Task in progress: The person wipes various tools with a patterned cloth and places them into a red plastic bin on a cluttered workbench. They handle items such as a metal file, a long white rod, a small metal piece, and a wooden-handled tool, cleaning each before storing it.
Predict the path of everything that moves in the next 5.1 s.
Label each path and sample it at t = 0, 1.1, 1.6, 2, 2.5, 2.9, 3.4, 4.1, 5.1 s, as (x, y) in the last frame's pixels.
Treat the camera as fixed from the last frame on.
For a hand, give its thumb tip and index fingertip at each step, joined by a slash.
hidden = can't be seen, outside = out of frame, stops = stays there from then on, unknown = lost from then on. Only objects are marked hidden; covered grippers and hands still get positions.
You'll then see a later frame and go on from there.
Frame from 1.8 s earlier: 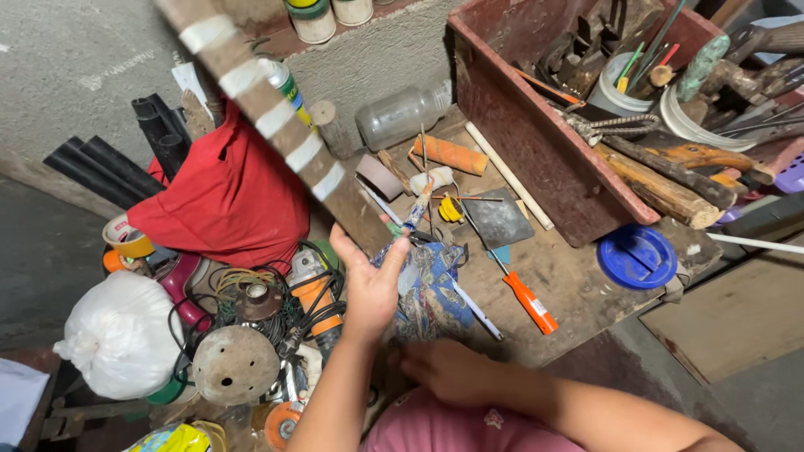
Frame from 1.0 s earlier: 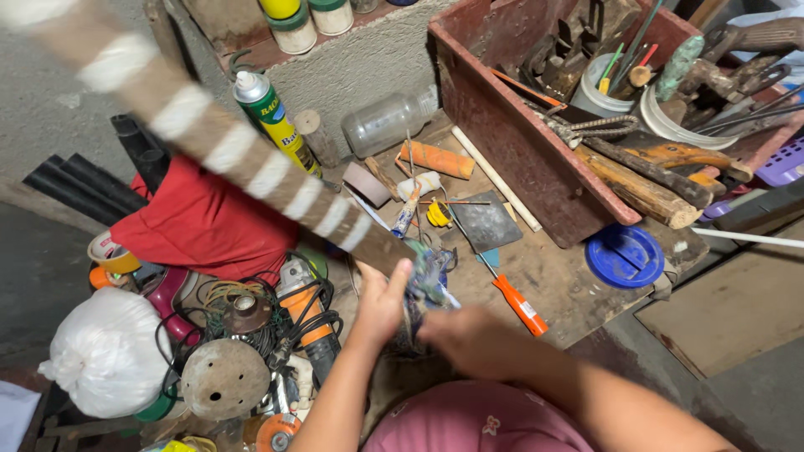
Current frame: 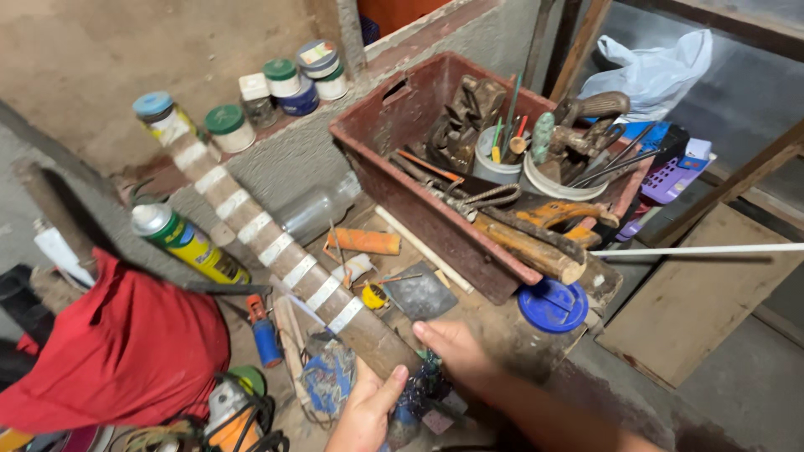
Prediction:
long brown blade with white stripes: (286, 257) (504, 132) (488, 161) (478, 160) (471, 157) (474, 172) stops
left hand: (402, 372)/(380, 324) (527, 274)/(492, 225) (527, 273)/(492, 224) (525, 272)/(491, 224) (526, 272)/(493, 223) (506, 311)/(483, 249) (385, 447)/(335, 414) outside outside
right hand: (415, 330)/(418, 349) (585, 180)/(580, 155) (548, 199)/(536, 173) (551, 200)/(524, 183) (550, 210)/(528, 165) (562, 194)/(541, 147) (445, 341)/(426, 333) (395, 413)/(378, 385) (352, 408)/(350, 384)

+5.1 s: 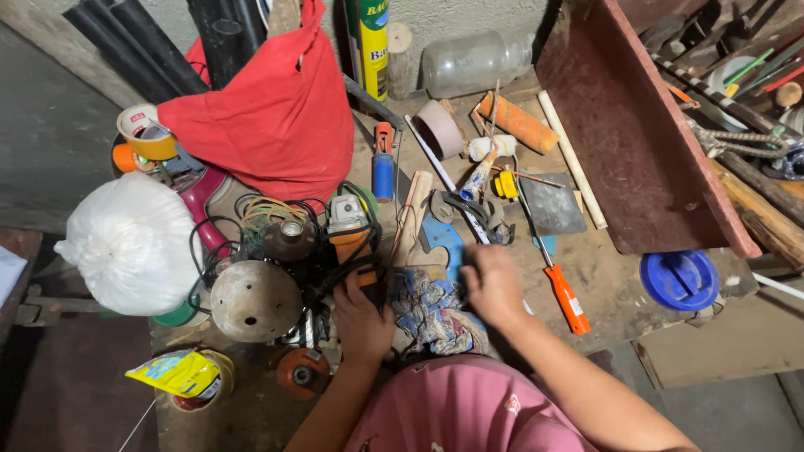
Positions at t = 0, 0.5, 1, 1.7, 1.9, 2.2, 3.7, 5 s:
blue patterned cloth: (433, 316) (433, 316) (422, 308) (370, 329) (384, 311) (410, 266) (436, 215) (421, 287)
long white rod: (467, 211) (459, 240) (392, 278) (423, 287) (417, 295) (408, 307) (415, 173) (281, 311)
left hand: (387, 306)/(349, 273) (405, 301)/(393, 287) (372, 349)/(379, 331) (360, 406)/(358, 376) (364, 399)/(367, 367) (365, 394)/(365, 363) (413, 186)/(404, 140) (39, 299)/(136, 323)
right hand: (463, 274)/(469, 253) (473, 274)/(457, 272) (440, 343)/(423, 299) (401, 369)/(384, 318) (400, 338)/(402, 299) (420, 271)/(429, 249) (452, 244)/(445, 223) (451, 307)/(438, 285)

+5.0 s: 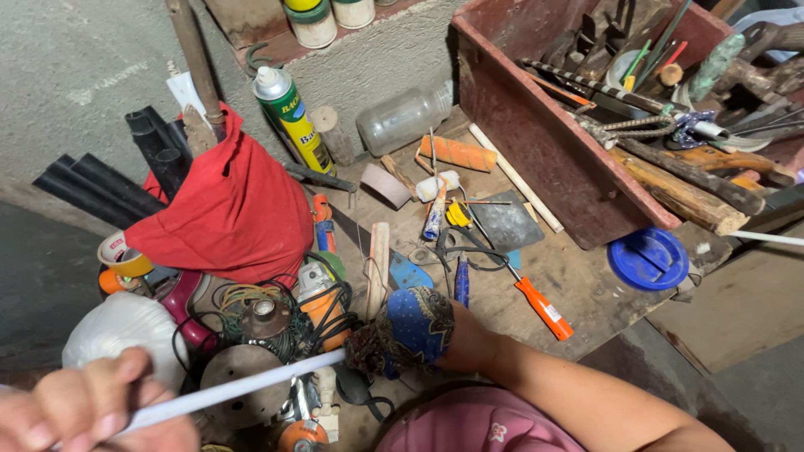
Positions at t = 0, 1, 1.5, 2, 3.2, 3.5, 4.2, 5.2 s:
blue patterned cloth: (404, 331) (402, 320) (394, 303) (394, 303) (394, 303) (394, 303) (394, 303) (406, 297)
long white rod: (232, 389) (273, 348) (308, 246) (614, 74) (591, 104) (592, 100) (574, 104) (574, 104)
left hand: (8, 428)/(93, 430) (28, 378)/(80, 385) (254, 248)/(255, 233) (468, 323)/(422, 268) (641, 235)/(626, 152) (646, 228)/(634, 156) (533, 295)/(529, 229) (353, 367)/(321, 341)
right hand: (409, 346)/(392, 328) (441, 304)/(425, 282) (513, 292)/(499, 271) (739, 177)/(740, 148) (676, 137)/(665, 129) (677, 137)/(663, 131) (657, 147)/(662, 138) (413, 316)/(390, 294)

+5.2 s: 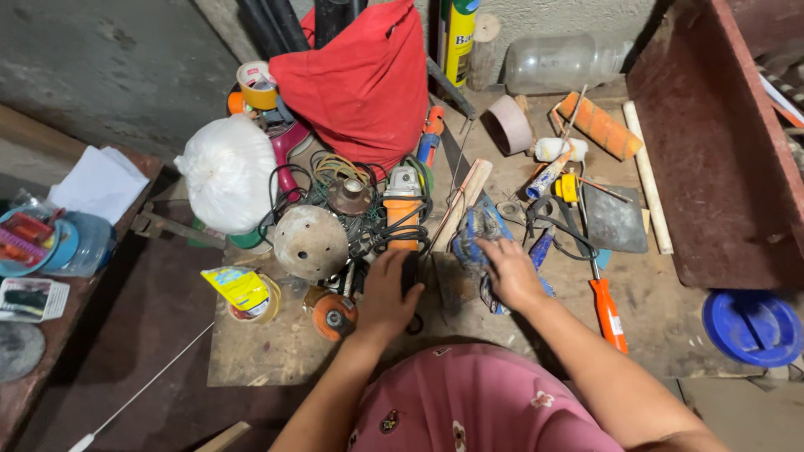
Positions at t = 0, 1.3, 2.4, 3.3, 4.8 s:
blue patterned cloth: (484, 249) (527, 256) (480, 260) (480, 261) (482, 229)
round dark metal piece with threaded neck: (350, 195) (358, 192) (462, 252) (475, 263) (535, 269)
left hand: (420, 286)/(404, 249) (371, 196)/(351, 170) (440, 219)/(459, 227) (459, 230)/(460, 226) (508, 242)/(511, 231)
right hand: (489, 269)/(478, 239) (538, 261)/(542, 232) (503, 217)/(494, 208) (493, 265)/(509, 218) (522, 296)/(548, 242)

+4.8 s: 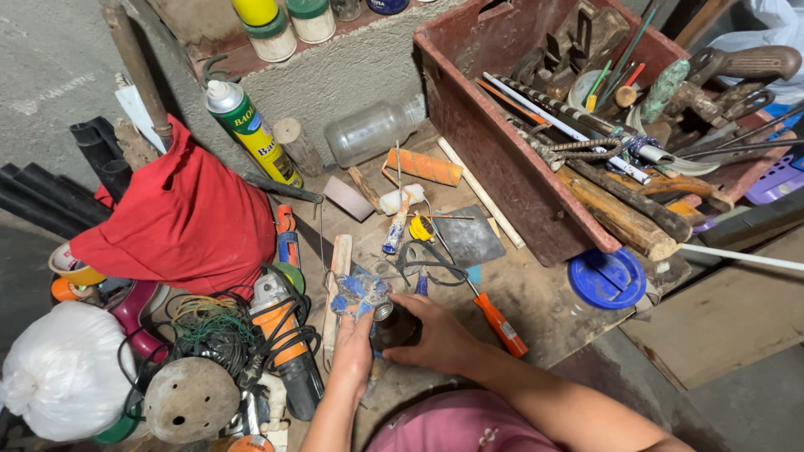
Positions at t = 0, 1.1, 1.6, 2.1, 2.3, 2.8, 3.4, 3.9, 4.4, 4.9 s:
blue patterned cloth: (361, 299) (383, 305) (419, 286) (392, 292) stops
round dark metal piece with threaded neck: (394, 325) (420, 271) (556, 221) (537, 257) (609, 133) (601, 80) (585, 94) (599, 94) (599, 71) (610, 59)
left hand: (368, 309)/(371, 296) (369, 303)/(373, 292) (428, 291)/(396, 257) (494, 247)/(503, 237) (483, 261)/(480, 241) (438, 287)/(433, 268) (446, 292)/(441, 273) (448, 295)/(443, 276) (453, 297)/(447, 280) (442, 301)/(435, 284)
right hand: (389, 357)/(395, 296) (430, 279)/(418, 271) (543, 255)/(557, 200) (547, 279)/(545, 209) (611, 175)/(616, 118) (606, 109)/(597, 69) (587, 103)/(586, 84) (610, 89)/(613, 86) (613, 61)/(610, 57) (618, 38)/(631, 32)

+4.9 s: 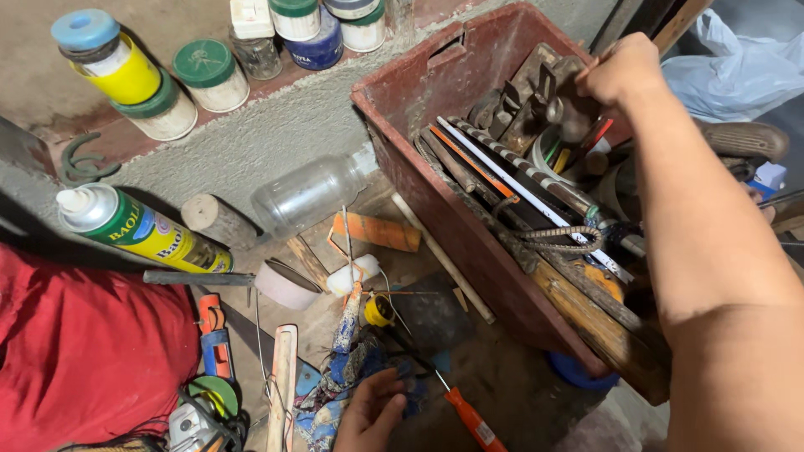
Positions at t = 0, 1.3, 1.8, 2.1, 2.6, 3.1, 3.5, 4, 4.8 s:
blue patterned cloth: (345, 387) (345, 387) (345, 387) (345, 387) (345, 387) (354, 402) outside outside outside
small yellow tape spool: (378, 311) (378, 311) (372, 304) (381, 296) (325, 412) outside outside outside outside
left hand: (402, 399)/(394, 373) outside outside outside outside/(301, 427) outside outside/(263, 445) outside outside/(271, 451)
right hand: (580, 88)/(593, 82) (418, 338)/(423, 310) (369, 319)/(385, 300) (382, 304)/(394, 296) (350, 413)/(338, 410) (336, 443)/(333, 392) outside (318, 424)/(311, 417) outside

